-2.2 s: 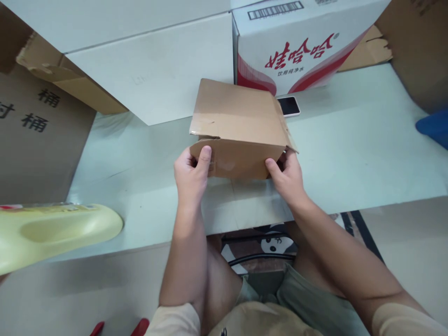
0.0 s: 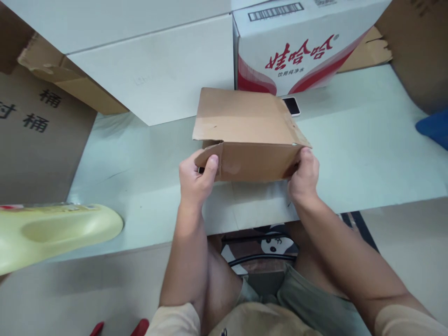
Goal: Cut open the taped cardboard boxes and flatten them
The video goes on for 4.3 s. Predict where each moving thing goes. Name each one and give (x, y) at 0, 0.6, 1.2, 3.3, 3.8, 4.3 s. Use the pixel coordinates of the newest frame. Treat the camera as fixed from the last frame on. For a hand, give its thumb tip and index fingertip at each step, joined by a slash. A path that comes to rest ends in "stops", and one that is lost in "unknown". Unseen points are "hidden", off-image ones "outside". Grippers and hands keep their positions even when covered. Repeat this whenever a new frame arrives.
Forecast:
small brown cardboard box: (249, 136) (254, 138) (257, 135) (240, 166) (240, 156) (241, 141)
left hand: (218, 152)/(216, 165) (231, 160)/(217, 174) (236, 162)/(221, 177) unknown
right hand: (307, 144)/(291, 157) (321, 141)/(310, 164) (309, 138)/(307, 155) (309, 145)/(305, 139) unknown

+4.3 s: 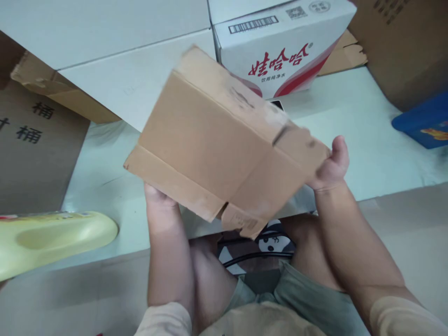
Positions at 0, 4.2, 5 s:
small brown cardboard box: (224, 145) (346, 54) (346, 54)
brown cardboard box with torn taped seam: (64, 94) (64, 94) (12, 138)
left hand: (153, 153)/(162, 154) (138, 162)/(144, 185) outside/(67, 233)
right hand: (338, 132)/(296, 144) (314, 100)/(315, 92) (69, 148)/(29, 128)

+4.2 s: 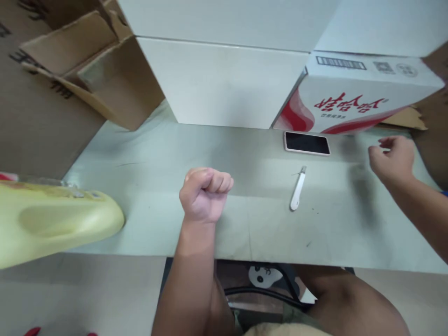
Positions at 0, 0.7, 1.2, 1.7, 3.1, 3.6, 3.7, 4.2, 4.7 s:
brown cardboard box with torn taped seam: (102, 75) (34, 94) (27, 144) (262, 214) (404, 262) (446, 273) outside (415, 242) (321, 217)
left hand: (219, 168)/(195, 188) (32, 207)/(96, 224) unknown
right hand: (370, 150)/(378, 144) (114, 117)/(83, 82) (176, 156)/(171, 146) (327, 215)/(326, 202) (343, 245)/(329, 234) (352, 252)/(313, 210) (337, 242)/(312, 209) (330, 219)/(317, 198) (335, 222)/(328, 195)

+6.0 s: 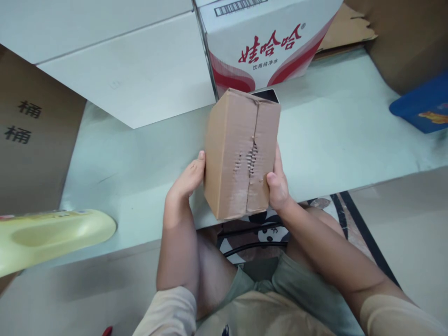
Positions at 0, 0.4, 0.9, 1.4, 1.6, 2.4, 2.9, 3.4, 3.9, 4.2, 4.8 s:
brown cardboard box with torn taped seam: (242, 154) (234, 151) (220, 152) (222, 151) (225, 151) (231, 151) (236, 150) stops
white utility knife: (254, 144) (254, 144) (254, 144) (254, 144) (253, 147) (280, 159) (308, 171) (269, 209) (266, 210) (267, 211) (269, 207)
left hand: (206, 150)/(218, 161) (212, 158)/(212, 166) (205, 161)/(210, 136) (211, 160)/(218, 148) (215, 160)/(221, 148) (223, 157)/(227, 146) (228, 159)/(233, 146) (225, 165)/(228, 144) (224, 168)/(229, 150) (225, 166)/(230, 150) (227, 163)/(232, 150)
right hand: (268, 175)/(268, 140) (256, 177)/(249, 154) (246, 186)/(235, 167) (250, 166)/(248, 153) (252, 165)/(251, 159) (280, 163)/(271, 151) (289, 166)/(297, 158) (258, 202)/(256, 208) (253, 203)/(249, 206) (256, 203)/(253, 208) (258, 198)/(253, 201)

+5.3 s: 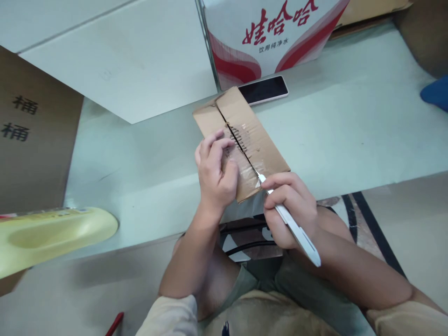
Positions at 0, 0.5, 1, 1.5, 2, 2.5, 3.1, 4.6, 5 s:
white utility knife: (290, 220) (287, 224) (288, 230) (302, 238) (305, 240) (309, 243) (316, 246) (329, 257) (326, 201)
right hand: (269, 205)/(267, 213) (266, 206)/(265, 222) (270, 213)/(268, 229) (279, 221)/(280, 240) (281, 221)/(282, 239) (284, 223)/(282, 241) (290, 228)/(289, 244) (300, 241)/(299, 261) (296, 192)/(295, 201)

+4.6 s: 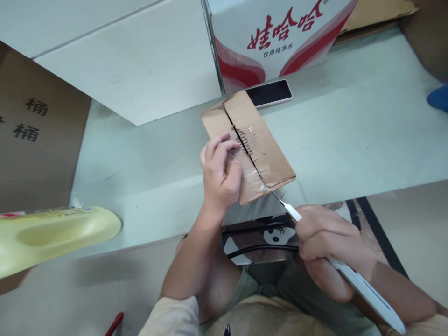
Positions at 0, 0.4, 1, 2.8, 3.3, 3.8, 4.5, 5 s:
brown cardboard box with torn taped seam: (248, 147) (248, 148) (253, 137) (219, 123) (239, 124) (251, 125) (251, 130) (251, 134)
white utility knife: (337, 263) (332, 206) (303, 182) (281, 152) hidden hidden hidden hidden
left hand: (234, 162)/(240, 149) (235, 163)/(240, 148) (269, 197)/(256, 149) (181, 145)/(185, 141) (206, 151)/(202, 149) (201, 142)/(204, 141) (196, 146)/(177, 139) (203, 149)/(206, 147)
right hand: (306, 246)/(305, 267) (301, 196)/(300, 204) (281, 180)/(287, 159) (264, 175)/(263, 176) (260, 178)/(267, 146) (270, 172)/(275, 155) (263, 173)/(265, 168) (261, 173)/(264, 167)

